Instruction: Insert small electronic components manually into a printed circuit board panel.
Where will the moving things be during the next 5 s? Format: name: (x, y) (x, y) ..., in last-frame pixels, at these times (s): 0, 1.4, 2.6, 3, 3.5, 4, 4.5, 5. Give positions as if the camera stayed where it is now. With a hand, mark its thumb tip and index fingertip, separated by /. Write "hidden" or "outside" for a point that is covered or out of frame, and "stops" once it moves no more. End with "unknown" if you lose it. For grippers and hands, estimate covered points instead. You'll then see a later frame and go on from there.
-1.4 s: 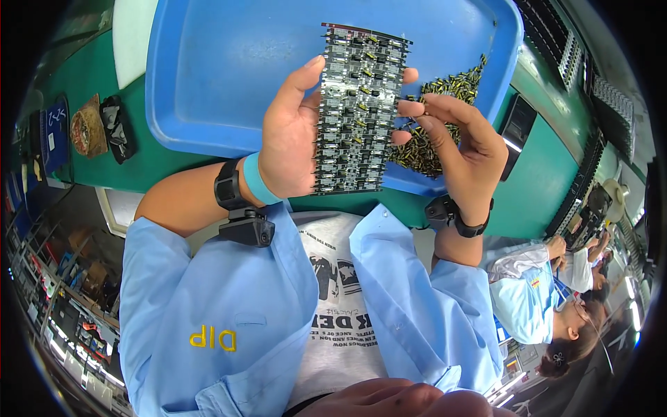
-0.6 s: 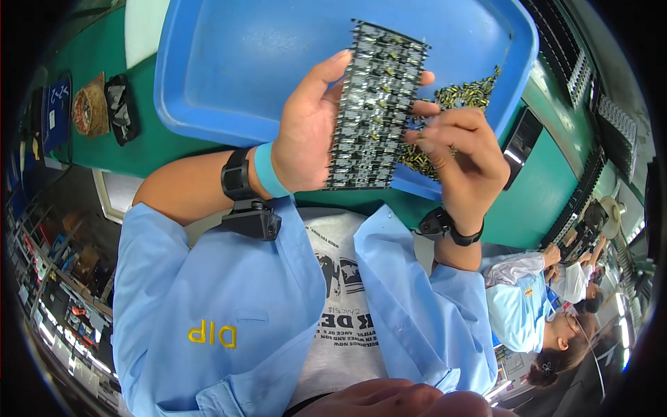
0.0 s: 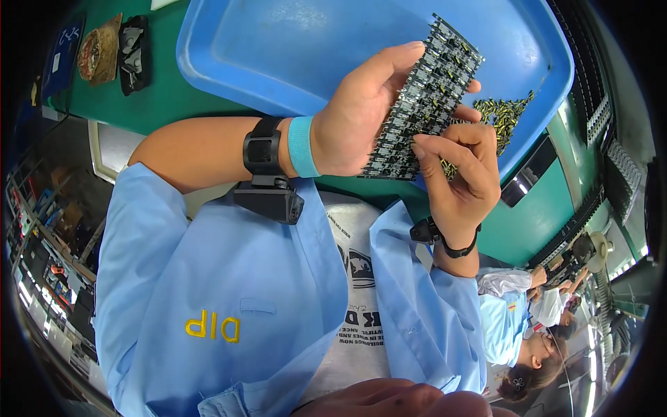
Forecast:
black printed circuit board panel: (422, 102) (426, 108) (427, 118) (427, 119) (426, 117) (427, 109) stops
small black and yellow capacitor: (415, 143) hidden hidden hidden hidden (421, 162) (418, 154) (417, 153)
left hand: (416, 42)/(471, 72) (429, 48)/(476, 76) (432, 55)/(479, 93) (433, 55)/(479, 97) (431, 53)/(478, 95) (428, 49)/(475, 81) (426, 52)/(469, 79) (429, 56)/(469, 83)
right hand: (415, 150)/(421, 137) (419, 163)/(425, 148) (425, 178)/(425, 153) (423, 172)/(427, 155) (421, 172)/(425, 156) (422, 165)/(434, 161) (420, 161)/(454, 157) (420, 159)/(450, 161)

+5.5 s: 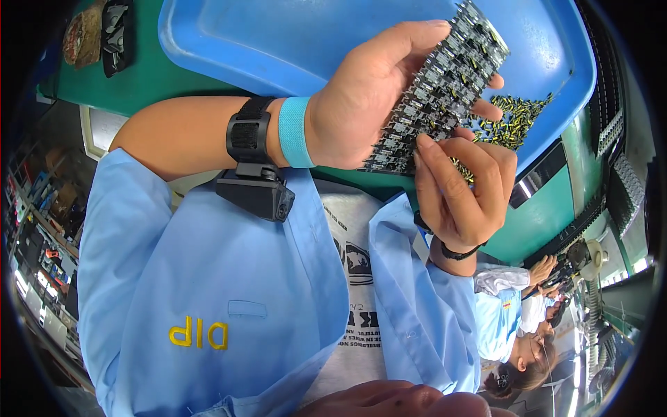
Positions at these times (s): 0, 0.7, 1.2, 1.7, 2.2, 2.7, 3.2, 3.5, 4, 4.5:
small black and yellow capacitor: (427, 142) (429, 139) (424, 132) (421, 128) (417, 130) hidden hidden hidden hidden hidden
small black and yellow capacitor: hidden hidden hidden (487, 117) (479, 131) (419, 141) (418, 142) (417, 139) hidden hidden
left hand: (437, 24)/(491, 62) (432, 4)/(507, 56) outside/(492, 44) outside/(487, 43) outside/(483, 44) (426, 9)/(486, 43) (430, 10)/(485, 45) (429, 9)/(485, 45) (431, 15)/(487, 53) (430, 13)/(488, 52)
right hand: (424, 156)/(426, 141) (470, 144)/(477, 130) (467, 141)/(473, 132) (488, 127)/(499, 112) (479, 138)/(517, 122) (429, 146)/(448, 140) (426, 145)/(451, 140) (424, 142)/(449, 141) (427, 145)/(447, 153) (419, 143)/(437, 154)

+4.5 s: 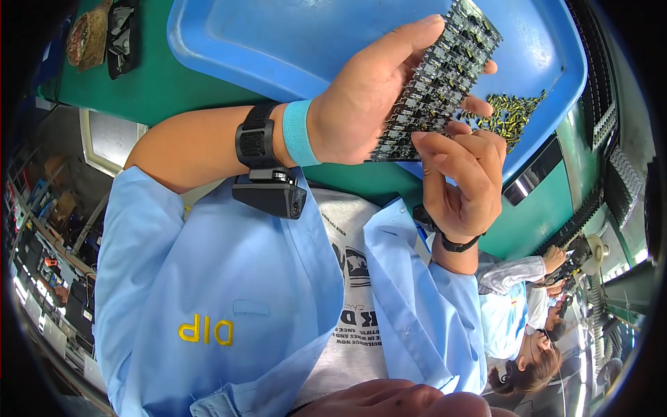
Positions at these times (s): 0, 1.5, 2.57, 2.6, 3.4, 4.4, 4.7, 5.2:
black printed circuit board panel: (436, 84) (438, 79) (423, 69) (424, 68) (440, 78) (431, 78) stops
small black and yellow capacitor: hidden (414, 145) (406, 132) (407, 132) hidden hidden hidden hidden
small black and yellow capacitor: hidden hidden (480, 126) (481, 125) (412, 154) (396, 146) hidden hidden
left hand: (431, 17)/(485, 52) outside/(502, 34) outside/(478, 34) outside/(479, 33) (438, 13)/(513, 41) outside/(495, 28) outside/(502, 30) outside/(508, 31)
right hand: (422, 142)/(441, 151) (444, 137)/(456, 117) (480, 134)/(486, 115) (481, 134)/(487, 116) (418, 161)/(430, 148) (404, 156)/(409, 146) (399, 156)/(410, 140) (397, 163)/(408, 149)

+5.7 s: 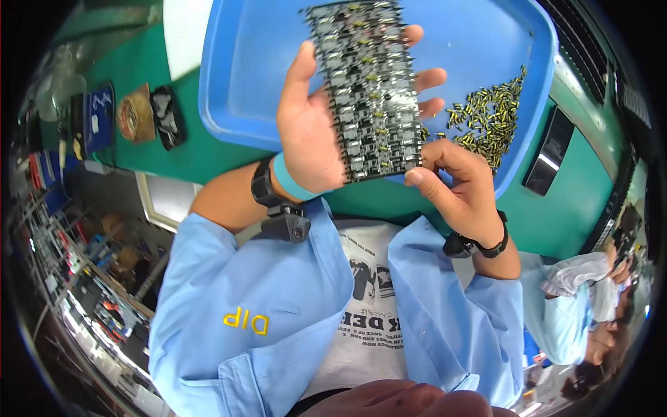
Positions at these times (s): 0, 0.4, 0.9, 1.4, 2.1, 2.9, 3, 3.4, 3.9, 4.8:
black printed circuit board panel: (370, 90) (439, 126) (406, 209) (402, 157) (408, 166) (409, 168) (410, 169) (412, 173) (410, 173) (407, 168)
small black and yellow capacitor: hidden hidden hidden hidden (462, 117) (450, 122) (451, 122) (452, 126) (453, 128) hidden
left hand: (303, 35)/(409, 21) (336, 57)/(416, 49) (434, 154)/(453, 210) (390, 96)/(441, 96) (406, 104)/(440, 95) (413, 112)/(443, 102) (415, 114)/(444, 105) (417, 118)/(444, 109) (413, 122)/(443, 114) (403, 113)/(446, 126)
right hand: (415, 171)/(425, 168) (524, 169)/(508, 181) (459, 166)/(465, 176) (466, 129)/(464, 119) (466, 127)/(467, 115) (457, 129)/(467, 122) (456, 130)/(468, 123) (459, 134)/(471, 127) (461, 136)/(473, 129) (466, 141)/(467, 120)

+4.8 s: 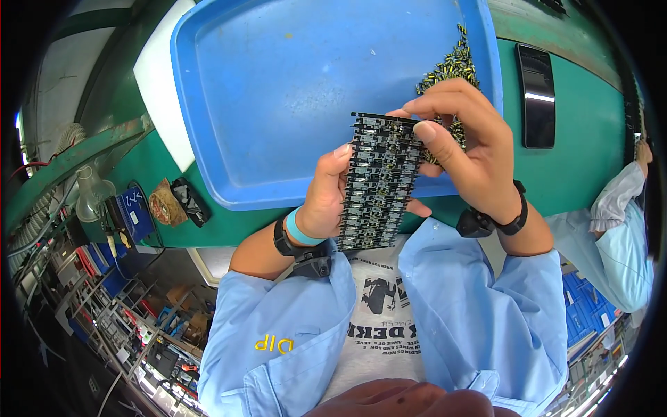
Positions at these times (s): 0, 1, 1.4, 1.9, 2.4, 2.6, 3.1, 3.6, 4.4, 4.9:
black printed circuit board panel: (379, 181) (382, 185) (381, 184) (367, 173) (366, 170) (366, 169) (363, 170) (376, 180) (378, 183) (365, 178)
small black and yellow capacitor: hidden (401, 131) (388, 122) (373, 113) (368, 109) (366, 108) (363, 108) hidden hidden hidden
small black and yellow capacitor: hidden hidden hidden hidden hidden hidden (416, 110) (395, 131) (386, 138) hidden
left hand: (348, 138)/(409, 123) (354, 140)/(403, 113) (355, 140)/(403, 109) (327, 128)/(377, 91) unknown
right hand: (420, 133)/(411, 114) (406, 138)/(408, 127) (409, 139)/(406, 125) (428, 119)/(427, 108) (421, 150)/(412, 136) (423, 143)/(419, 128) (424, 114)/(416, 99) (414, 131)/(402, 123) (412, 150)/(397, 135) (424, 147)/(411, 127)

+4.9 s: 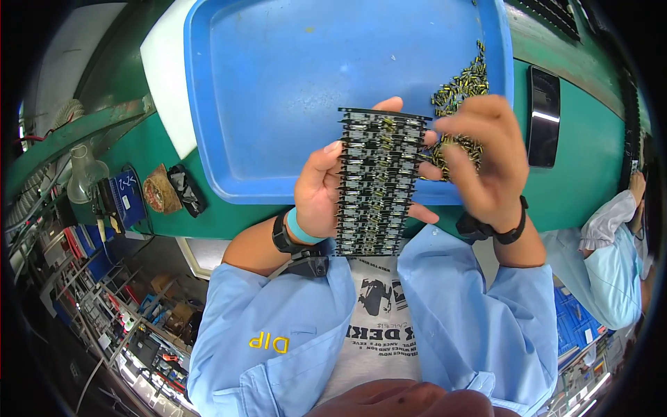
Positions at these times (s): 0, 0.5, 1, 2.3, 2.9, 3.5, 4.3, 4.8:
black printed circuit board panel: (377, 181) (375, 181) (371, 175) (387, 184) (385, 183) (360, 170) hidden hidden
small black and yellow capacitor: hidden hidden (437, 118) (400, 158) hidden hidden hidden hidden
left hand: (341, 136)/(397, 99) (332, 135)/(385, 94) (329, 129)/(378, 89) (355, 145)/(403, 107) (353, 144)/(404, 108) (319, 126)/(374, 84) unknown
right hand: (437, 156)/(428, 137) (426, 165)/(428, 164) (444, 125)/(439, 107) (407, 172)/(411, 151) (401, 192)/(402, 153) (427, 154)/(426, 133) (433, 130)/(424, 113) (436, 129)/(430, 116)

